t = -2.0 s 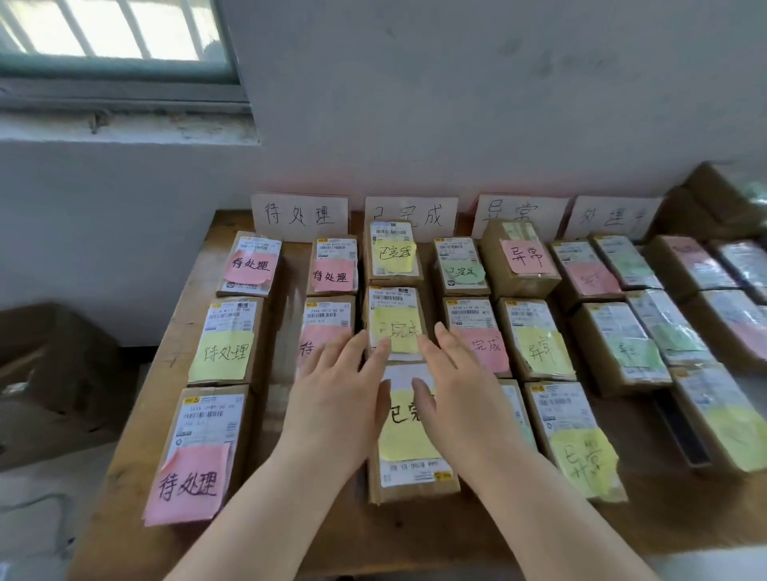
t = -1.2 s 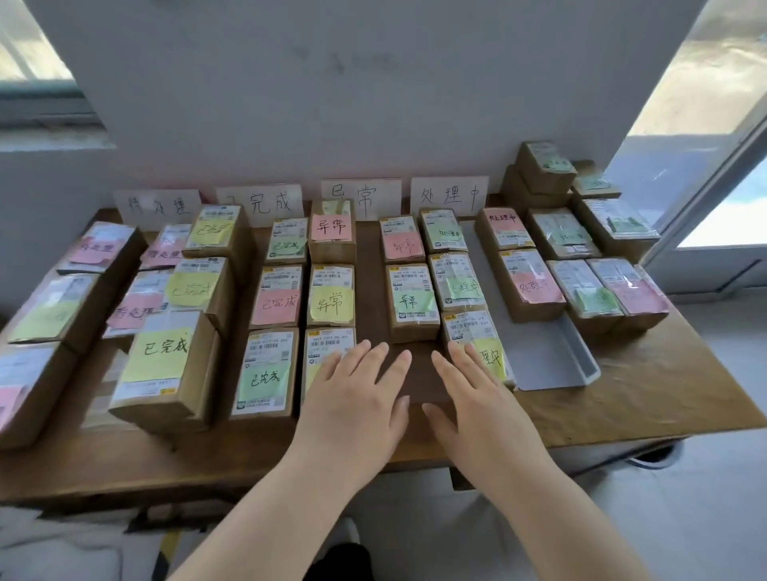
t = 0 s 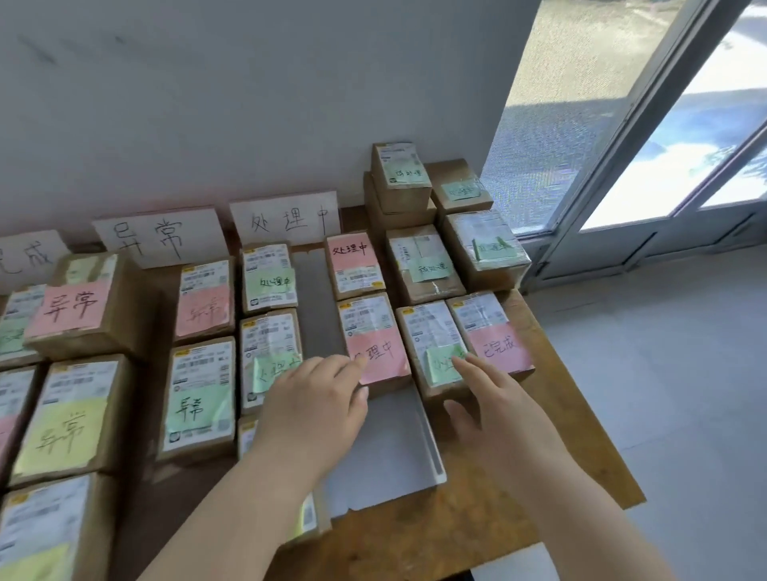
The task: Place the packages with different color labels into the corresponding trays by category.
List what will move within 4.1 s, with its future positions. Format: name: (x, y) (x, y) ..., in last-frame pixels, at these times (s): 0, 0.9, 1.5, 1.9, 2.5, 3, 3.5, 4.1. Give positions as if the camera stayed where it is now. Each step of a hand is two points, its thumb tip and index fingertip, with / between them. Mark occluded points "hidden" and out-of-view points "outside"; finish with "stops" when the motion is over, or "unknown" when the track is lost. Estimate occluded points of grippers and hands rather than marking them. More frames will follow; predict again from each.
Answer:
flat box with green 处理中 note: (433, 345) (435, 346) (471, 387) (468, 396) (466, 363) (414, 316) (299, 326) (269, 398)
flat box with pink 已完成 note: (490, 335) (493, 334) (533, 373) (533, 381) (548, 348) (519, 297) (392, 318) (339, 409)
left hand: (360, 393)/(359, 374) (461, 385)/(446, 349) (513, 440)/(490, 392) (498, 429)/(447, 404) (512, 404)/(457, 387) (463, 380)/(433, 349) (298, 412)/(257, 365) (221, 493)/(190, 425)
right hand: (445, 392)/(452, 340) (505, 377)/(493, 331) (546, 419)/(530, 368) (555, 410)/(546, 379) (581, 380)/(575, 343) (570, 342)/(552, 292) (422, 377)/(422, 314) (352, 472)/(372, 415)

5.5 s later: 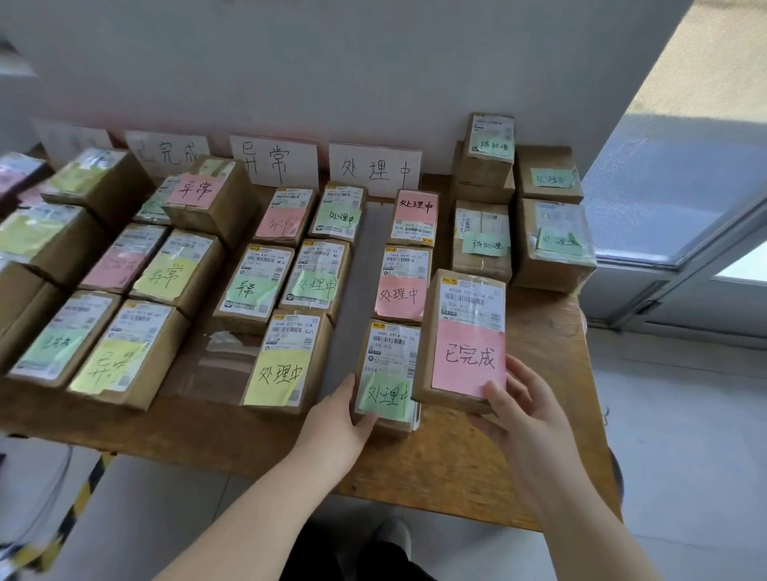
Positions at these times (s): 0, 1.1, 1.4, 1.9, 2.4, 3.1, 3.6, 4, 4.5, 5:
flat box with pink 已完成 note: (465, 340) (188, 270) (130, 276) (136, 264) (88, 241) (156, 186) (164, 191) (162, 182) stops
left hand: (378, 406)/(359, 363) (126, 325)/(108, 258) (60, 330)/(56, 270) (78, 303)/(64, 250) (43, 280)/(31, 228) (101, 209)/(106, 169) (109, 216)/(114, 169) (82, 218)/(90, 172) (119, 293)/(139, 250) (229, 452)/(259, 406)
right hand: (486, 381)/(500, 353) (141, 315)/(159, 268) (81, 321)/(94, 274) (106, 293)/(130, 254) (57, 260)/(63, 219) (101, 193)/(121, 175) (112, 216)/(133, 187) (90, 213)/(108, 184) (136, 299)/(164, 272) (301, 486)/(329, 445)

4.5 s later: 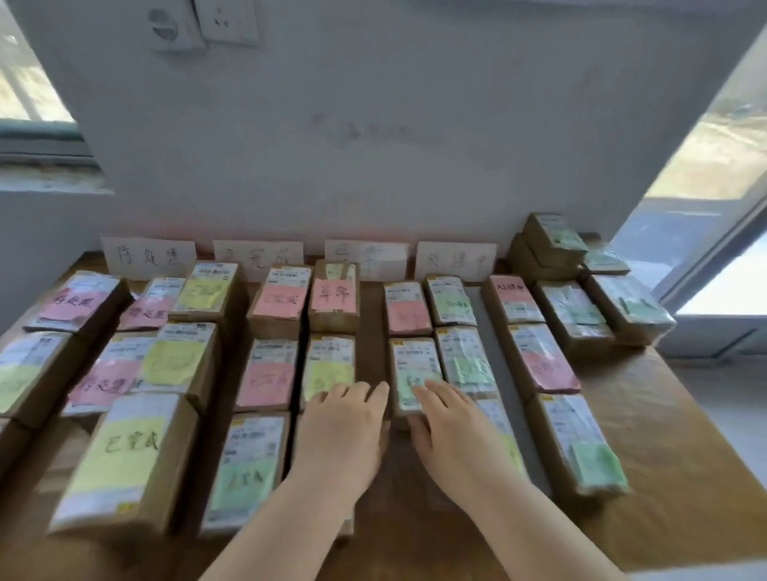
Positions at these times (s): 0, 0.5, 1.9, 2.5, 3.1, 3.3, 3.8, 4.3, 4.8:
small box with green 待处理 note: (555, 238) (555, 238) (555, 238) (555, 238) (553, 229) (567, 225) (659, 270) (677, 299) (689, 382)
taped box with green 待处理 note: (574, 316) (574, 316) (574, 316) (574, 316) (574, 316) (574, 316) (571, 310) (573, 332) (603, 385)
left hand: (392, 407)/(389, 361) (602, 540)/(583, 490) (617, 354)/(596, 337) (626, 331)/(598, 313) (565, 324)/(538, 308) (566, 325)/(543, 308) (613, 324)/(595, 305) (620, 362)/(600, 336) (663, 427)/(641, 396)
right hand: (410, 410)/(411, 378) (667, 557)/(642, 514) (658, 355)/(645, 337) (633, 285)/(619, 268) (544, 246)/(556, 224) (567, 241)/(573, 216) (667, 294)/(675, 263) (688, 334)/(698, 297) (708, 439)/(730, 392)

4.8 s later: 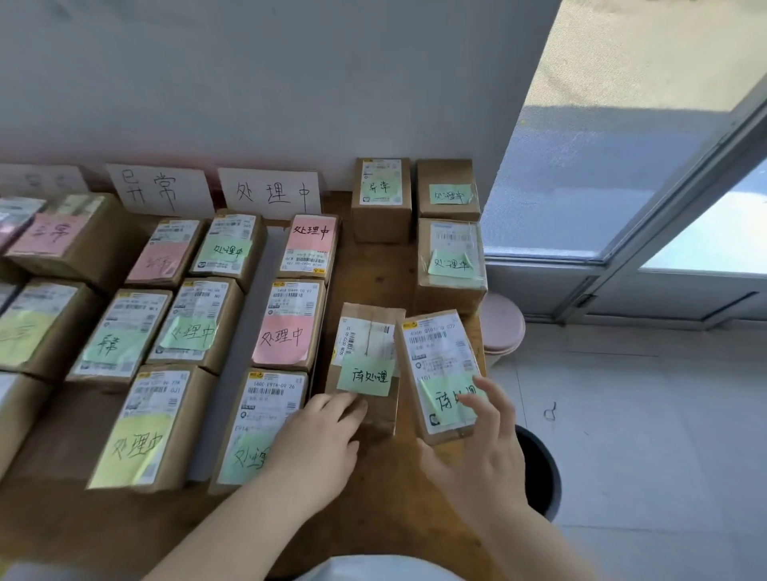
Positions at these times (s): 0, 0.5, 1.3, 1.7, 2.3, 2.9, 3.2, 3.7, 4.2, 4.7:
small box with green 待处理 note: (441, 374) (446, 398) (451, 377) (356, 340) outside outside outside outside outside outside
taped box with green 待处理 note: (367, 363) (367, 366) (368, 343) (265, 302) outside outside outside outside outside outside
left hand: (362, 429)/(369, 385) (354, 408)/(323, 364) (348, 391)/(338, 369) (217, 380)/(223, 344) outside outside outside outside outside outside
right hand: (413, 449)/(455, 396) (422, 464)/(472, 398) (472, 427)/(471, 379) (372, 402)/(398, 354) outside/(57, 460) outside outside outside outside outside

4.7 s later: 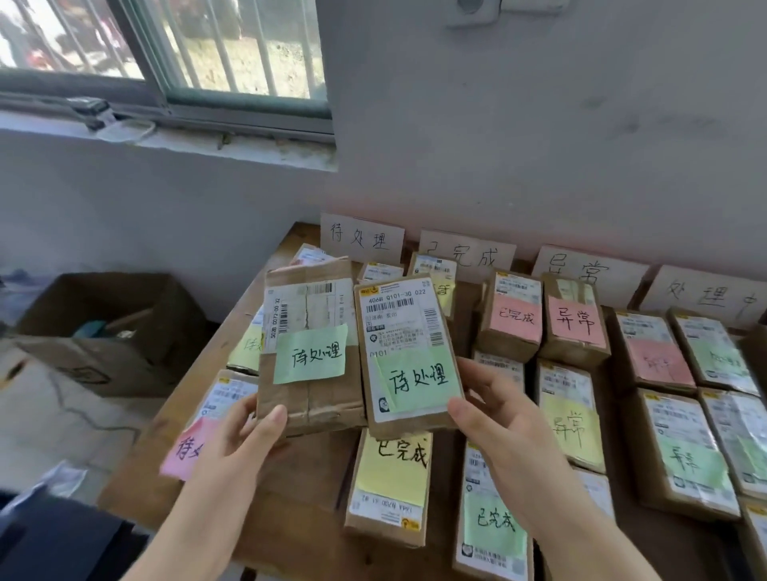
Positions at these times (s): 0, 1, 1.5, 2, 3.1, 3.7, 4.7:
small box with green 待处理 note: (409, 353) (281, 422) (298, 451) (308, 444) (316, 446) stops
taped box with green 待处理 note: (310, 346) (220, 325) (237, 339) (235, 358) (232, 386) (244, 390) (244, 390)
left hand: (298, 410)/(286, 381) (157, 358)/(182, 346) (162, 372)/(194, 352) (159, 391)/(191, 367) (166, 418)/(176, 381) (198, 410)/(218, 365) outside
right hand: (450, 405)/(450, 363) (267, 460)/(286, 437) (295, 490)/(314, 467) (235, 515)/(269, 476) (208, 441)/(251, 406) (223, 418)/(266, 373) outside

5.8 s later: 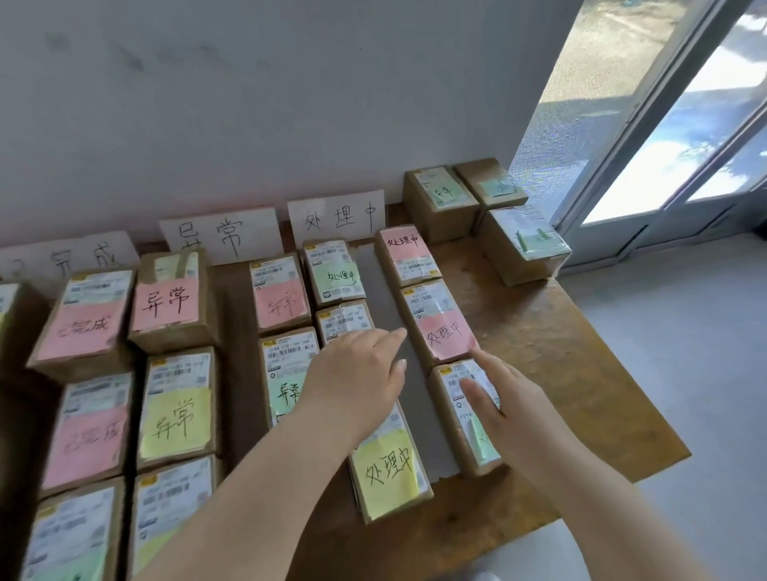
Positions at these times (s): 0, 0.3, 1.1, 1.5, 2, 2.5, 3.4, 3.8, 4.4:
large box with green 处理中 note: (525, 243) (525, 243) (524, 240) (530, 261) (531, 292) (518, 249) (422, 239) (451, 263) (517, 293)
box with green 异常 note: (440, 201) (440, 201) (440, 201) (440, 201) (440, 201) (440, 201) (445, 203) (480, 250) (555, 297)
left hand: (406, 348)/(409, 307) (453, 318)/(447, 284) (538, 266)/(517, 243) (539, 282)/(514, 265) (540, 300)/(515, 302) (543, 256)/(509, 252) (444, 245)/(405, 244) (469, 274)/(430, 265) (531, 304)/(504, 289)
right hand: (459, 376)/(465, 335) (487, 322)/(481, 295) (530, 230)/(524, 212) (538, 257)/(526, 234) (561, 293)/(553, 281) (561, 256)/(541, 243) (441, 222)/(438, 194) (485, 279)/(473, 245) (566, 333)/(548, 292)

